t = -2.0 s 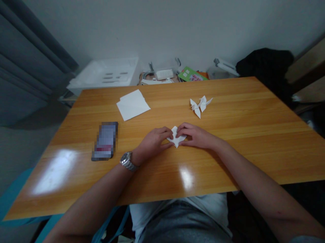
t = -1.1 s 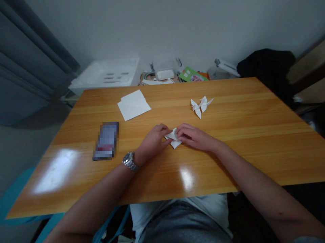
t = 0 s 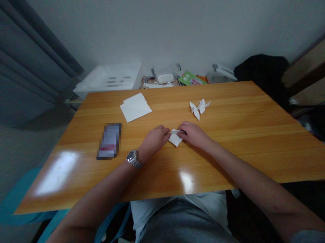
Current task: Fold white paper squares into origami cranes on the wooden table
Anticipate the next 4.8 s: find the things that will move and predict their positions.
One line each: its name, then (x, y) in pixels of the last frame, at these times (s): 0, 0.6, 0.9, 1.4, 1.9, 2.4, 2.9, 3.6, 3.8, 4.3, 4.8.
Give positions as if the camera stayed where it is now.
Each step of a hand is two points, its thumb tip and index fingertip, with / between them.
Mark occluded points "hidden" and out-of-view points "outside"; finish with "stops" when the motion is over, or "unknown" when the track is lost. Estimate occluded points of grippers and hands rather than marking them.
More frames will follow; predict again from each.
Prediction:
partly folded white origami paper: (175, 137) (174, 131) (173, 129) (173, 129) (175, 135) (173, 137) (173, 136) (175, 135) (175, 134) (176, 134) (179, 136)
left hand: (171, 133)/(169, 136) (170, 129)/(168, 131) (171, 127)/(169, 125) (171, 122)/(170, 123) (167, 131)/(164, 132) (169, 135)/(167, 133) (168, 135)/(168, 131) (173, 133)/(175, 130) (174, 135)/(176, 130) (173, 135)/(175, 129) (178, 138)/(177, 130)
right hand: (179, 133)/(179, 134) (178, 131)/(178, 128) (176, 133)/(177, 130) (175, 135)/(179, 133) (178, 136)/(175, 130) (176, 135)/(173, 129) (179, 135)/(176, 131) stops

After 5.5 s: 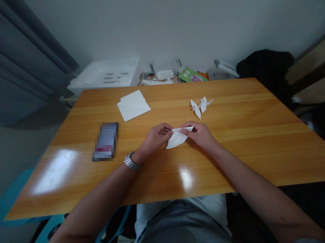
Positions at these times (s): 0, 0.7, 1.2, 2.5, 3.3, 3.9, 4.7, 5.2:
partly folded white origami paper: (177, 136) (178, 136) (177, 137) (173, 143) (176, 136) (176, 139) (177, 140) (178, 136)
right hand: (180, 130)/(180, 131) (181, 128)/(180, 130) (182, 128)/(180, 131) (179, 133)/(175, 135) (180, 129)/(181, 132) (177, 133)/(177, 134) (178, 133)/(179, 134) (180, 130)/(181, 130)

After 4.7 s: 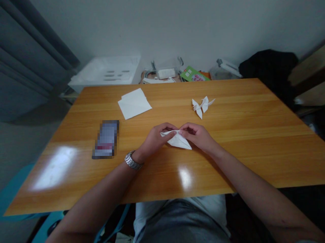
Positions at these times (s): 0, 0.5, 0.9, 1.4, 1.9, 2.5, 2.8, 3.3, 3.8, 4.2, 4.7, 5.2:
left hand: (177, 132)/(177, 131) (176, 130)/(174, 126) (175, 129)/(176, 127) (172, 126)/(175, 125) (171, 127)/(175, 125) (173, 126)/(175, 127) (173, 126)/(175, 127) (173, 126)/(174, 130) (172, 125)/(173, 129) (175, 128)/(174, 130) (175, 129)/(175, 131) (174, 126)/(173, 129)
right hand: (179, 133)/(179, 133) (181, 129)/(182, 130) (180, 130)/(180, 133) (177, 135)/(176, 135) (177, 135)/(177, 137) (177, 136)/(177, 136) (177, 136)/(177, 136) (177, 136)/(177, 136) (178, 136)/(177, 137) (177, 137)/(180, 141) (178, 138)/(179, 140) (178, 136)/(178, 138)

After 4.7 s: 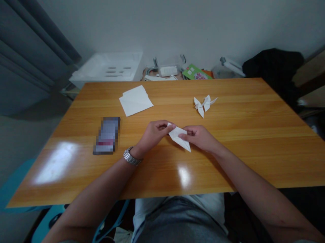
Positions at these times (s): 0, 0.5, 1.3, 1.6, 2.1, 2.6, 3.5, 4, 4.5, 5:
left hand: (176, 127)/(175, 129) (175, 124)/(173, 127) (176, 130)/(175, 131) (175, 129)/(174, 130) (178, 132)/(176, 131) (177, 132)/(175, 131) (178, 133)/(177, 135) (176, 132)/(176, 133) (175, 128)/(173, 130) (177, 132)/(173, 133)
right hand: (178, 136)/(179, 138) (179, 134)/(178, 136) (180, 132)/(181, 136) (180, 130)/(179, 132) (179, 132)/(177, 134) (181, 130)/(179, 133) (180, 131)/(180, 133) (180, 132)/(179, 133) stops

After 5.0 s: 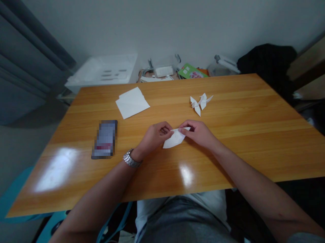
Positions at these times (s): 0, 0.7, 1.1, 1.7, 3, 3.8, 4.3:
partly folded white origami paper: (175, 138) (177, 136) (176, 130) (178, 132) (178, 135) (177, 133) (178, 131)
left hand: (175, 132)/(172, 133) (174, 133)/(172, 135) (173, 129)/(171, 127) (177, 132)/(173, 131) (174, 130)/(174, 131) (174, 128)/(174, 128) (173, 127)/(176, 125)
right hand: (179, 130)/(179, 130) (178, 129)/(179, 125) (174, 134)/(176, 128) (179, 131)/(175, 129) (179, 130)/(179, 132) (180, 128)/(178, 129) (180, 127)/(178, 125)

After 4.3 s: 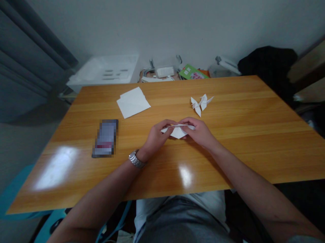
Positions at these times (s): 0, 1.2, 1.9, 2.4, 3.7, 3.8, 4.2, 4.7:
left hand: (173, 128)/(176, 125) (173, 125)/(174, 124) (172, 128)/(173, 120) (175, 127)/(173, 129) (179, 132)/(175, 130) stops
right hand: (181, 127)/(178, 125) (182, 124)/(178, 120) (180, 127)/(179, 124) (179, 129)/(176, 127) (180, 126)/(178, 128) (180, 126)/(178, 128) (182, 123)/(179, 126) (184, 120)/(182, 121)

